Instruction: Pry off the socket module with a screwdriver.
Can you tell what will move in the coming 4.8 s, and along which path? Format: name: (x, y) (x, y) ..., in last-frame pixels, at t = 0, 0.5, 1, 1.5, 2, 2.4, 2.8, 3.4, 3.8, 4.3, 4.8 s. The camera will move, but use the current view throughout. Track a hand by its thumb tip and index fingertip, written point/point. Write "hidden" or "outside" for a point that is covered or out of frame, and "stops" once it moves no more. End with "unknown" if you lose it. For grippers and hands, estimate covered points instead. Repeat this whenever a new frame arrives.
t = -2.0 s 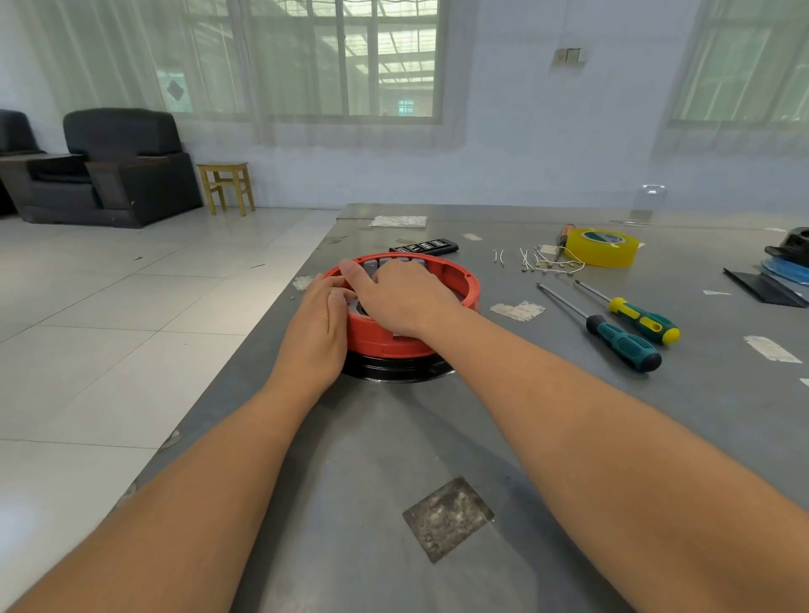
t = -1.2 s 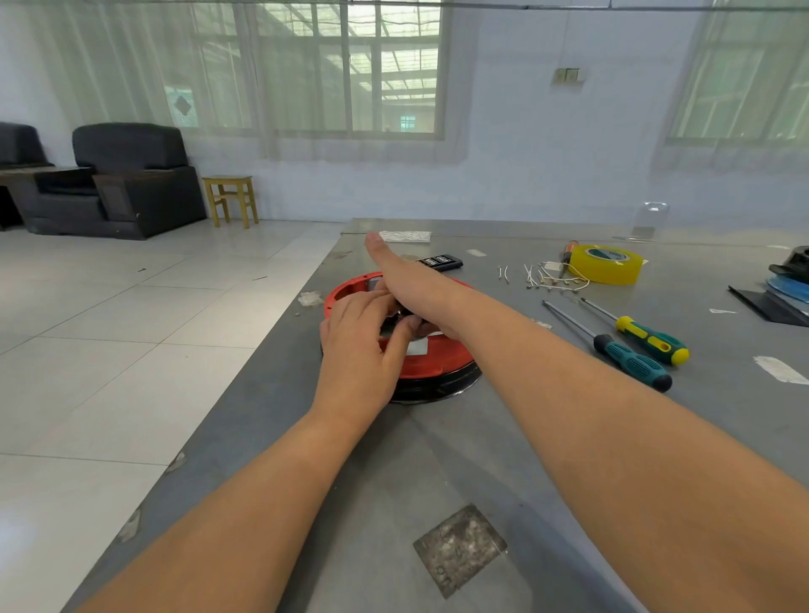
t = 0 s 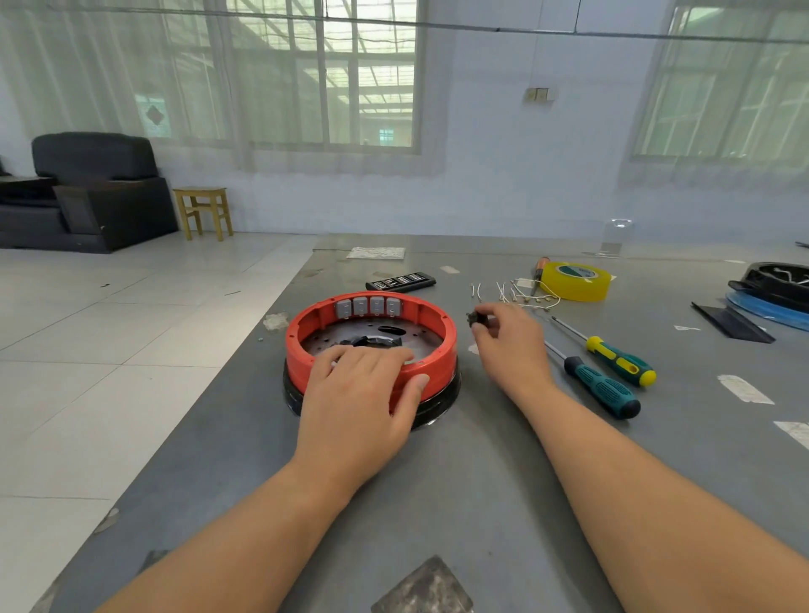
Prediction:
red and black cable reel housing: (372, 354) (370, 347) (371, 348) (370, 361) (356, 373) (370, 366) (368, 359) stops
teal-handled flathead screwdriver: (587, 377) (587, 377) (587, 377) (587, 377) (587, 377) (587, 377) (587, 377) (576, 359) (489, 378) (496, 380) (494, 384)
gray square socket module: (393, 307) (393, 307) (393, 307) (430, 322) (445, 364) (411, 387) (379, 386) (367, 377) stops
gray square socket module: (377, 306) (377, 306) (377, 306) (417, 315) (426, 348) (435, 380) (406, 385) (394, 374) stops
left hand: (414, 377)/(404, 365) (403, 369)/(399, 367) (402, 375)/(403, 363) (348, 357)/(354, 371) (359, 354)/(359, 394) (345, 346)/(352, 355) (380, 375)/(384, 361) (356, 365)/(365, 334) (350, 349)/(331, 290) (344, 350)/(352, 337) (344, 359)/(351, 365)
right hand: (477, 328)/(475, 314) (487, 312)/(479, 308) (476, 315)/(469, 291) (451, 363)/(429, 347) (428, 375)/(424, 336) (405, 390)/(421, 354) (462, 358)/(472, 327) (577, 372)/(575, 357) (469, 379)/(471, 368) (476, 383)/(485, 375) (479, 390)/(489, 384)

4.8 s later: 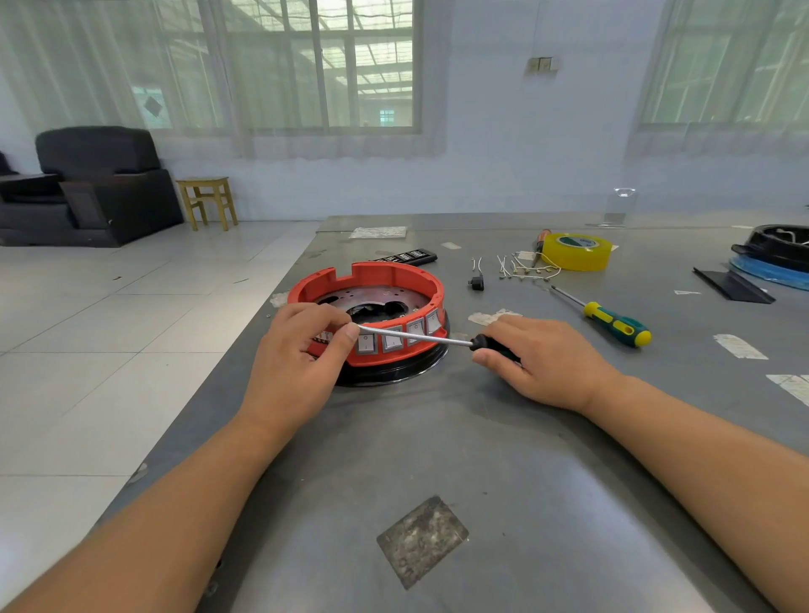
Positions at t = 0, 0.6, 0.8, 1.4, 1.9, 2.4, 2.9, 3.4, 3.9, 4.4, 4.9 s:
red and black cable reel housing: (368, 321) (367, 320) (357, 319) stops
teal-handled flathead screwdriver: (490, 345) (521, 352) (525, 350) (520, 351) (517, 352) (500, 319) (489, 310) (524, 357) (518, 359) (510, 338) (494, 318)
left hand: (346, 326)/(353, 330) (354, 334)/(360, 314) (358, 325)/(364, 308) (357, 321)/(366, 301) (355, 319)/(366, 301) (358, 325)/(370, 315) stops
right hand: (475, 351)/(486, 347) (497, 349)/(531, 364) (504, 344)/(542, 363) (496, 343)/(535, 361) (492, 347)/(531, 360) (476, 317)/(509, 324) (469, 312)/(496, 314) (496, 352)/(549, 370) (486, 354)/(540, 373) (483, 338)/(525, 344) (473, 319)/(502, 318)

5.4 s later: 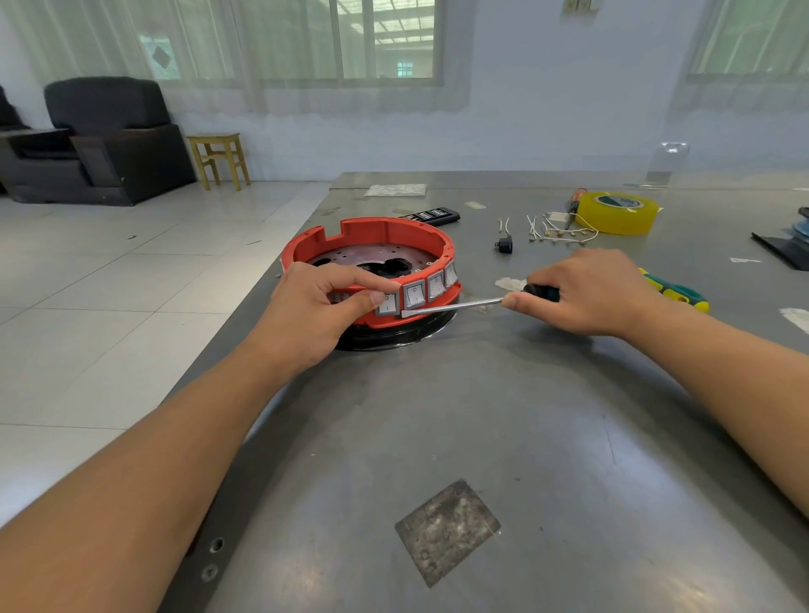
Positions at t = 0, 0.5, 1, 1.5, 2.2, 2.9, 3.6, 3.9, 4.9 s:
teal-handled flathead screwdriver: (541, 294) (519, 282) (520, 300) (543, 286) (533, 294) (523, 290) (543, 315) (537, 321) (537, 321)
right hand: (514, 296)/(559, 299) (495, 284)/(532, 280) (489, 303)/(540, 304) (514, 294)/(567, 290) (502, 296)/(550, 297) (494, 288)/(535, 292) (514, 322)/(547, 317) (508, 330)/(522, 318) (386, 310)/(400, 289)

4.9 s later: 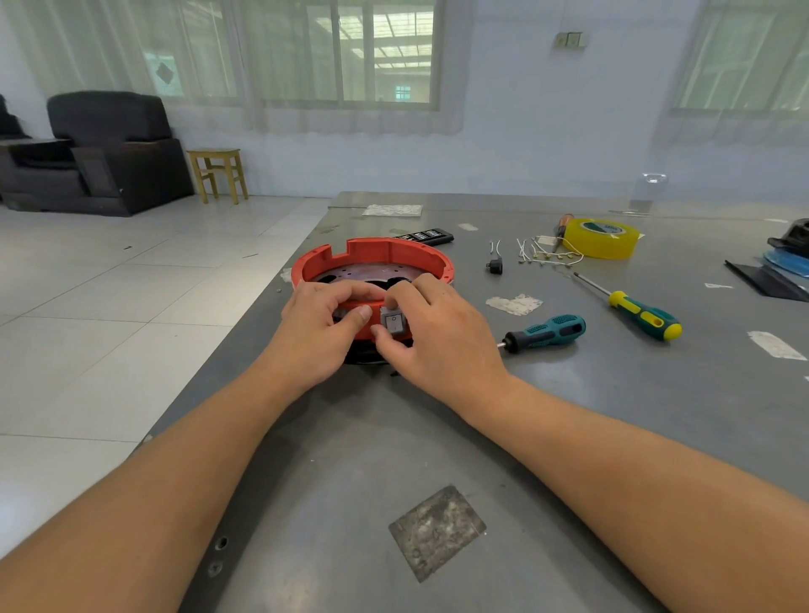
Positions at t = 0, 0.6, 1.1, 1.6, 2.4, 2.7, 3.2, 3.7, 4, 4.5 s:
teal-handled flathead screwdriver: (526, 339) (526, 339) (526, 339) (526, 339) (526, 339) (526, 339) (518, 346) (534, 338) (541, 337) (542, 327)
gray square socket module: (393, 322) (493, 264) (467, 268) (470, 273) (498, 268) (496, 263) (501, 268) stops
left hand: (363, 307)/(386, 292) (369, 300)/(389, 306) (385, 292)/(382, 312) (386, 293)/(382, 312) (386, 291)/(383, 311) (386, 292)/(393, 303) (407, 309)/(403, 295) (385, 311)/(390, 299) (386, 303)/(396, 289) (385, 305)/(396, 290)
right hand: (383, 326)/(397, 306) (494, 259)/(501, 253) (469, 265)/(473, 262) (464, 282)/(471, 260) (499, 277)/(501, 260) (490, 268)/(491, 245) (497, 354)/(491, 340) (513, 330)/(515, 345) (524, 327)/(542, 345) (526, 322)/(542, 330)

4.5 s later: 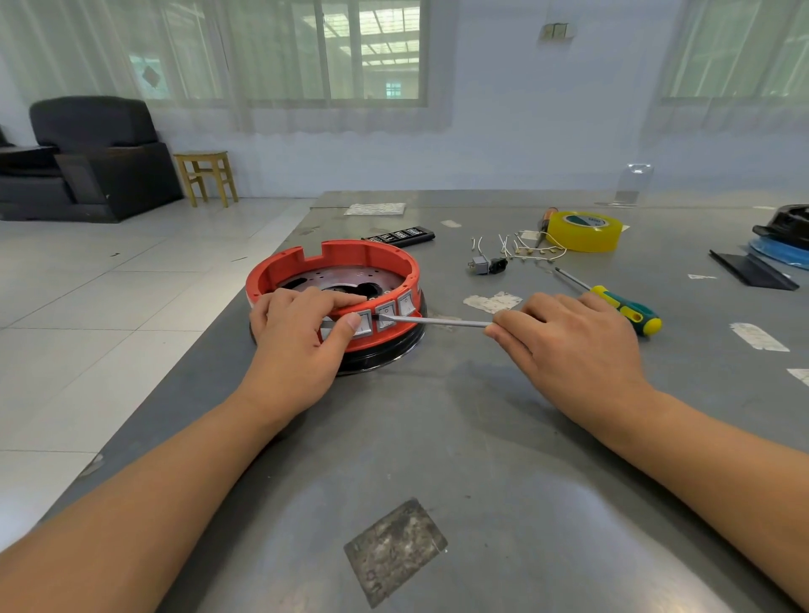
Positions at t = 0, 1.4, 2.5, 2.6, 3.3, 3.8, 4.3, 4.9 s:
teal-handled flathead screwdriver: (516, 327) (488, 309) (486, 316) (485, 311) (479, 314) (491, 312) (479, 305) (511, 307)
left hand: (350, 310)/(363, 294) (351, 319)/(364, 311) (351, 315)/(364, 305) (352, 315)/(367, 303) (358, 316)/(372, 302) stops
right hand: (497, 323)/(516, 329) (463, 306)/(495, 326) (465, 314)/(485, 324) (463, 311)/(484, 319) (454, 312)/(487, 317) (467, 308)/(507, 317) (451, 307)/(476, 305) (479, 313)/(493, 306)

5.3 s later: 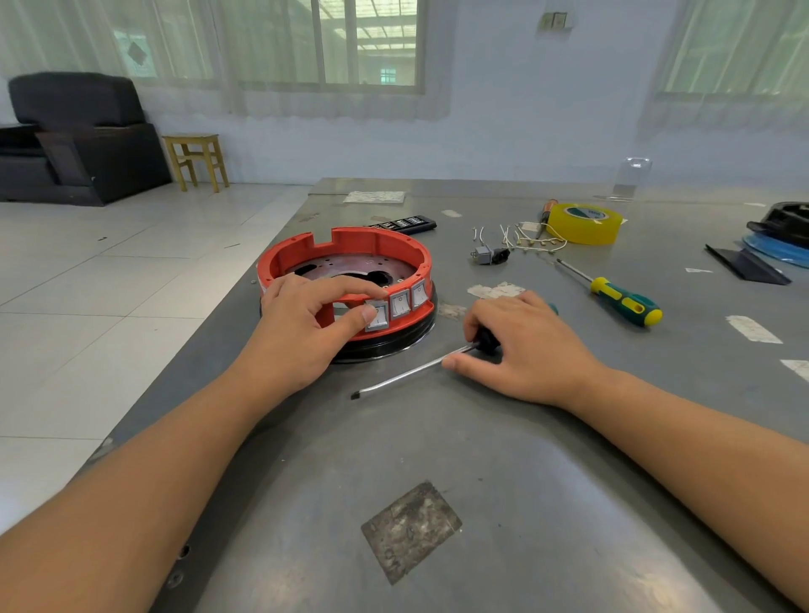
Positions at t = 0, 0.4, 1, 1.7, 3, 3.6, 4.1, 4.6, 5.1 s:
teal-handled flathead screwdriver: (487, 341) (472, 349) (495, 337) (495, 337) (494, 346) (524, 317) (527, 325) (520, 334) (507, 298)
gray square socket module: (377, 315) (377, 313) (379, 316) (444, 258) (465, 254) stops
left hand: (369, 302)/(382, 281) (369, 304)/(368, 276) (390, 327)/(369, 288) (388, 303)/(366, 307) (371, 300)/(346, 316) (360, 302)/(368, 284) (357, 302)/(366, 281) (358, 298)/(365, 279) (362, 305)/(373, 296)
right hand: (448, 356)/(477, 340) (419, 345)/(440, 313) (383, 333)/(388, 307) (444, 256)/(449, 239) (467, 357)/(472, 344) (497, 314)/(515, 323) (499, 320)/(518, 326) (499, 330)/(521, 348) (479, 302)/(511, 298)

